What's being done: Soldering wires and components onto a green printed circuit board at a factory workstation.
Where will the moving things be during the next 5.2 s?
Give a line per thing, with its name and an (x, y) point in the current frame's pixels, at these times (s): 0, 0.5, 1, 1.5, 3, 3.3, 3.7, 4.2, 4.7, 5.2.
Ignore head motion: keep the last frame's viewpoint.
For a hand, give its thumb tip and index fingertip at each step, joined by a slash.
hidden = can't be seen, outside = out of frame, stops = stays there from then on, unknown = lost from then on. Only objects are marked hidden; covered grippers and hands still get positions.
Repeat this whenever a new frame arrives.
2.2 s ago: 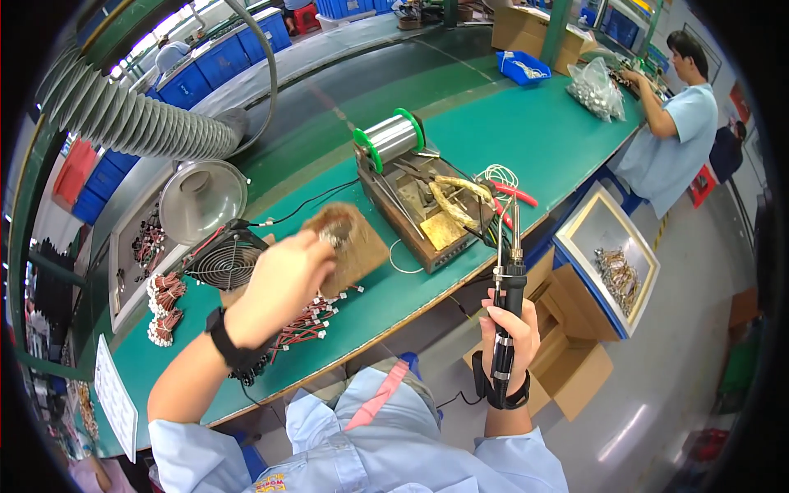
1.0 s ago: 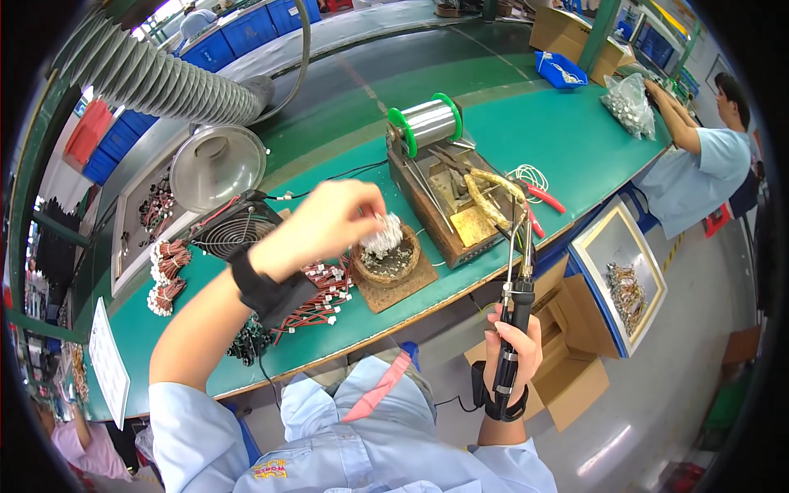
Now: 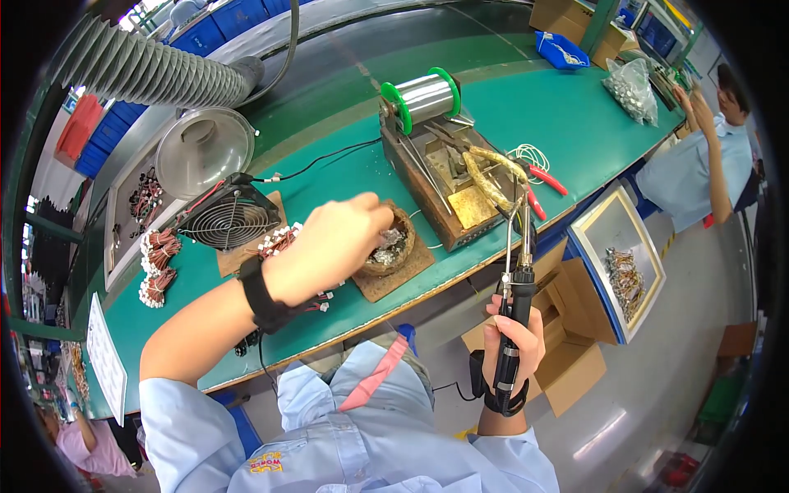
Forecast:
black soldering iron with solder feed tube: (519, 293) (517, 292) (516, 289) (519, 287) (520, 286) (519, 283) (517, 286) (425, 275) (410, 281) (329, 315)
round brown cup on a square base: (388, 249) (388, 249) (383, 247) (374, 195) (375, 191) (375, 191) (380, 189) (360, 189) stops
silvery lump of solder dross: (388, 237) (381, 219) (378, 219) (368, 171) (366, 175) stops
left hand: (376, 235)/(374, 226) (377, 216)/(370, 205) (376, 223)/(369, 203) (366, 178)/(361, 158) (365, 167)/(361, 157) (362, 170)/(358, 157) (373, 193)/(354, 157) (295, 262)/(289, 236) (240, 380)/(236, 375) (256, 361)/(242, 353)
right hand: (487, 322)/(500, 316) (486, 321)/(500, 315) (479, 319)/(496, 316) (486, 322)/(500, 314) (489, 317)/(502, 311) (489, 316)/(503, 310) (490, 318)/(501, 310) (409, 299)/(424, 257) (399, 296)/(408, 260) (315, 339)/(310, 326)

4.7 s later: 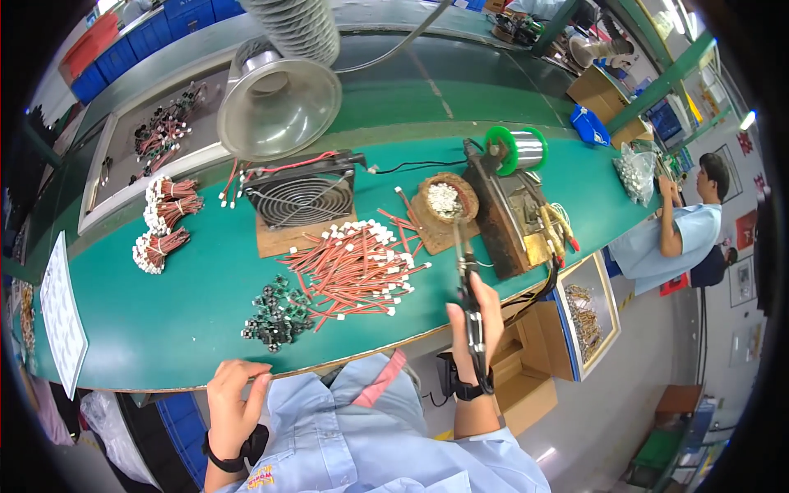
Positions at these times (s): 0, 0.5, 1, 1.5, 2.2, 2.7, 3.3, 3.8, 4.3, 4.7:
black soldering iron with solder feed tube: (470, 296) (400, 317) (397, 308) (404, 330) (359, 344) (388, 319) (394, 305) (359, 317) stops
small green circuit board: hidden hidden hidden (249, 320) (249, 320) (252, 329) (266, 345) (302, 368) stops
red and black wire with white connector: hidden hidden (358, 315) (350, 359) (338, 358) (356, 337) (354, 337) (326, 363) (324, 365) (318, 366)
left hand: (268, 377)/(265, 370) (288, 356)/(278, 345) (283, 335)/(274, 315) (326, 362)/(323, 355) (325, 355)/(330, 366) (248, 337)/(244, 317) (253, 351)/(253, 328) (293, 367)/(298, 342) stops
right hand: (453, 307)/(474, 278) (370, 339)/(378, 326) (367, 325)/(372, 321) (371, 365)/(392, 348) (348, 374)/(332, 363) (360, 344)/(371, 333) (357, 343)/(386, 312) (327, 369)/(348, 333) (320, 376)/(342, 340) (318, 373)/(337, 343)

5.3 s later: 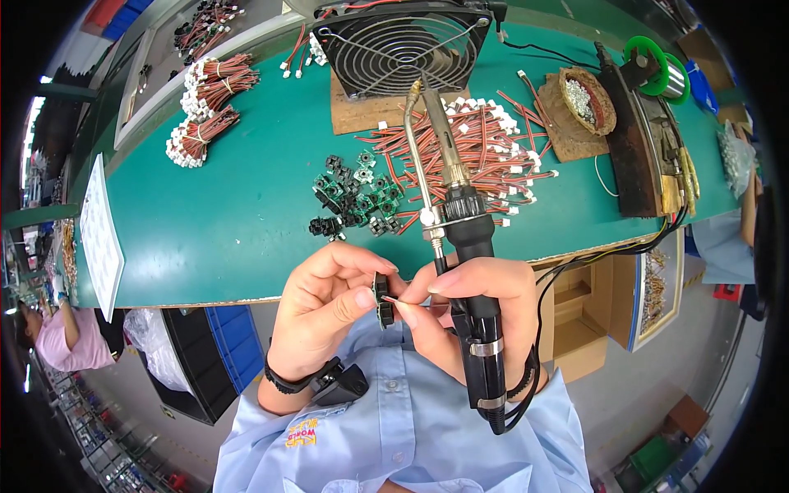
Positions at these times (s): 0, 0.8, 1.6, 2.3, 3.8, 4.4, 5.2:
black soldering iron with solder feed tube: (469, 234) (462, 240) (457, 235) (457, 234) (463, 233) (514, 237) (504, 302)
small green circuit board: (382, 301) (385, 304) (383, 302) (382, 301) (394, 307) (383, 288) (376, 236)
red and black wire with white connector: (407, 303) (416, 307) (411, 307) (411, 305) (424, 307) (436, 256) (412, 204)
right hand: (399, 313)/(445, 277) (403, 313)/(444, 279) (396, 316)/(433, 280) (398, 314)/(436, 276) (423, 312)/(445, 274) (465, 287)/(496, 248) (497, 341)/(533, 294)

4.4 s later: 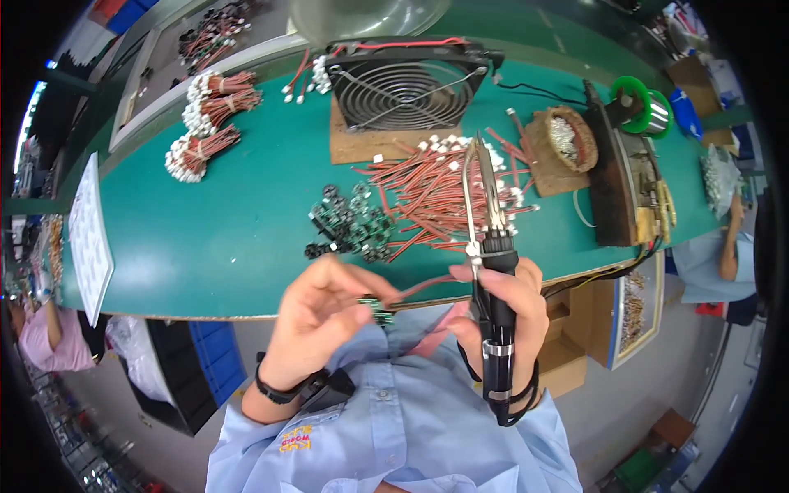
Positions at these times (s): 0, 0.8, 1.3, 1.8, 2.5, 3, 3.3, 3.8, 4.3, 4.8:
black soldering iron with solder feed tube: (497, 269) (486, 326) (444, 346) (445, 345) (445, 343) (448, 345) (533, 302) (490, 250) (487, 235) (507, 275)
small green circuit board: (376, 312) (370, 264) (358, 270) (358, 268) (360, 268) (361, 269) (365, 276) (316, 279) (319, 275) (390, 320)
red and black wire with white connector: (425, 285) (406, 236) (398, 244) (395, 244) (398, 242) (400, 241) (408, 248) (349, 238) (357, 259) (416, 290)
red and black wire with white connector: hidden hidden hidden hidden hidden hidden hidden hidden (447, 241) (441, 308)
left hand: (369, 317)/(364, 302) (365, 266)/(351, 257) (357, 276)/(344, 266) (357, 275)/(346, 268) unknown
right hand: (451, 312)/(480, 279) (479, 361)/(513, 319) (429, 377)/(435, 356) (431, 377)/(439, 355) (430, 378)/(438, 353) (435, 382)/(444, 358) (489, 333)/(521, 311) (470, 271)/(467, 252) (468, 262)/(467, 242) (455, 309)/(488, 302)

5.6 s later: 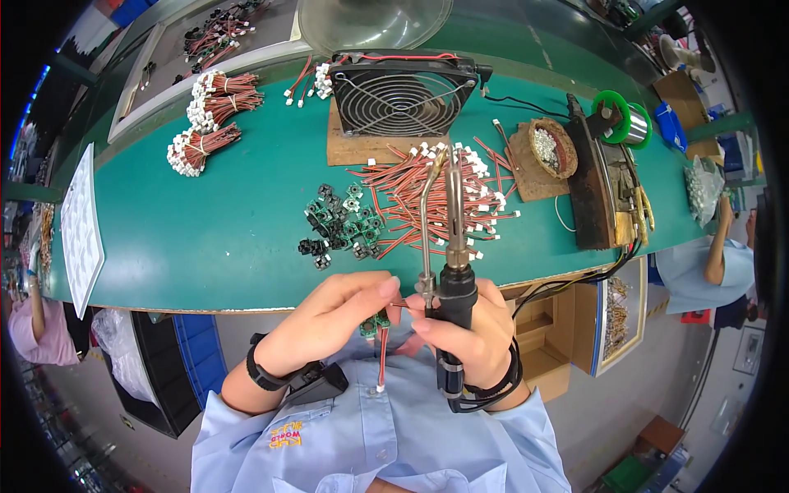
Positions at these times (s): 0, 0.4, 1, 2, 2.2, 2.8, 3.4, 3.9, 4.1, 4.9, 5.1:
black soldering iron with solder feed tube: (456, 283) (459, 272) (485, 257) (457, 247) (450, 247) stops
small green circuit board: (374, 323) (374, 305) (376, 274) (377, 282) (378, 284) (382, 286) (385, 284) stops
red and black wire with white connector: (382, 357) (397, 325) (419, 271) (402, 276) stops
red and black wire with white connector: (402, 304) (412, 304) (425, 296) (408, 302) (405, 306) (409, 309) (412, 306) (414, 305) stops
left hand: (390, 296)/(392, 311) (394, 314)/(395, 305) (377, 286)/(376, 254) (363, 274)/(383, 247) (353, 278)/(379, 251) (360, 280)/(390, 256) (362, 280)/(390, 253) (371, 277)/(385, 245) (375, 276)/(387, 247) (379, 276)/(391, 249) (368, 279)/(397, 256)
right hand: (416, 326)/(417, 314) (418, 316)/(424, 299) (430, 304)/(469, 280) (400, 306)/(438, 280) (395, 307)/(432, 285) (397, 311)/(427, 294) (400, 311)/(431, 287) unknown

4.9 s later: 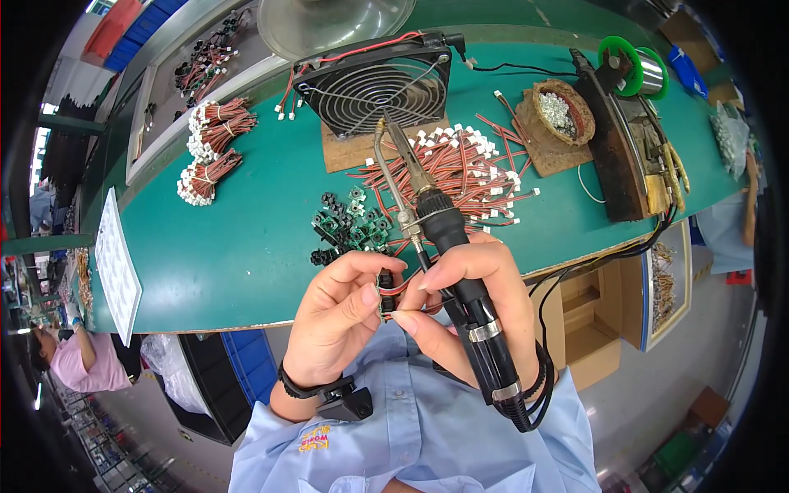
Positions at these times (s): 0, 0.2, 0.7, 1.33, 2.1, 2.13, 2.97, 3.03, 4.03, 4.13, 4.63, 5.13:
black soldering iron with solder feed tube: (445, 246) (444, 245) (447, 243) (464, 241) (475, 242) (480, 240) (483, 254) (510, 261) (502, 351) (503, 352) (586, 276) (548, 332)
small green circuit board: (386, 295) (386, 294) (390, 294) (383, 292) (359, 293) (349, 284) (262, 240) stops
red and black wire with white connector: (402, 286) (401, 287) (403, 286) (408, 275) (356, 258) (344, 244) (243, 229) stops
red and black wire with white connector: (412, 313) (412, 312) (415, 312) (422, 305) (428, 295) (429, 295) (418, 300) (377, 286) (385, 287) (388, 290) stops
left hand: (373, 287)/(389, 254) (363, 291)/(396, 261) (362, 291)/(402, 264) (357, 287)/(381, 261) (371, 299)/(364, 273) (357, 290)/(347, 265) (397, 296)/(399, 281) (373, 282)/(374, 270) (378, 293)/(368, 290) (377, 294)/(367, 293) (377, 298)/(368, 295) (382, 295)/(375, 294)

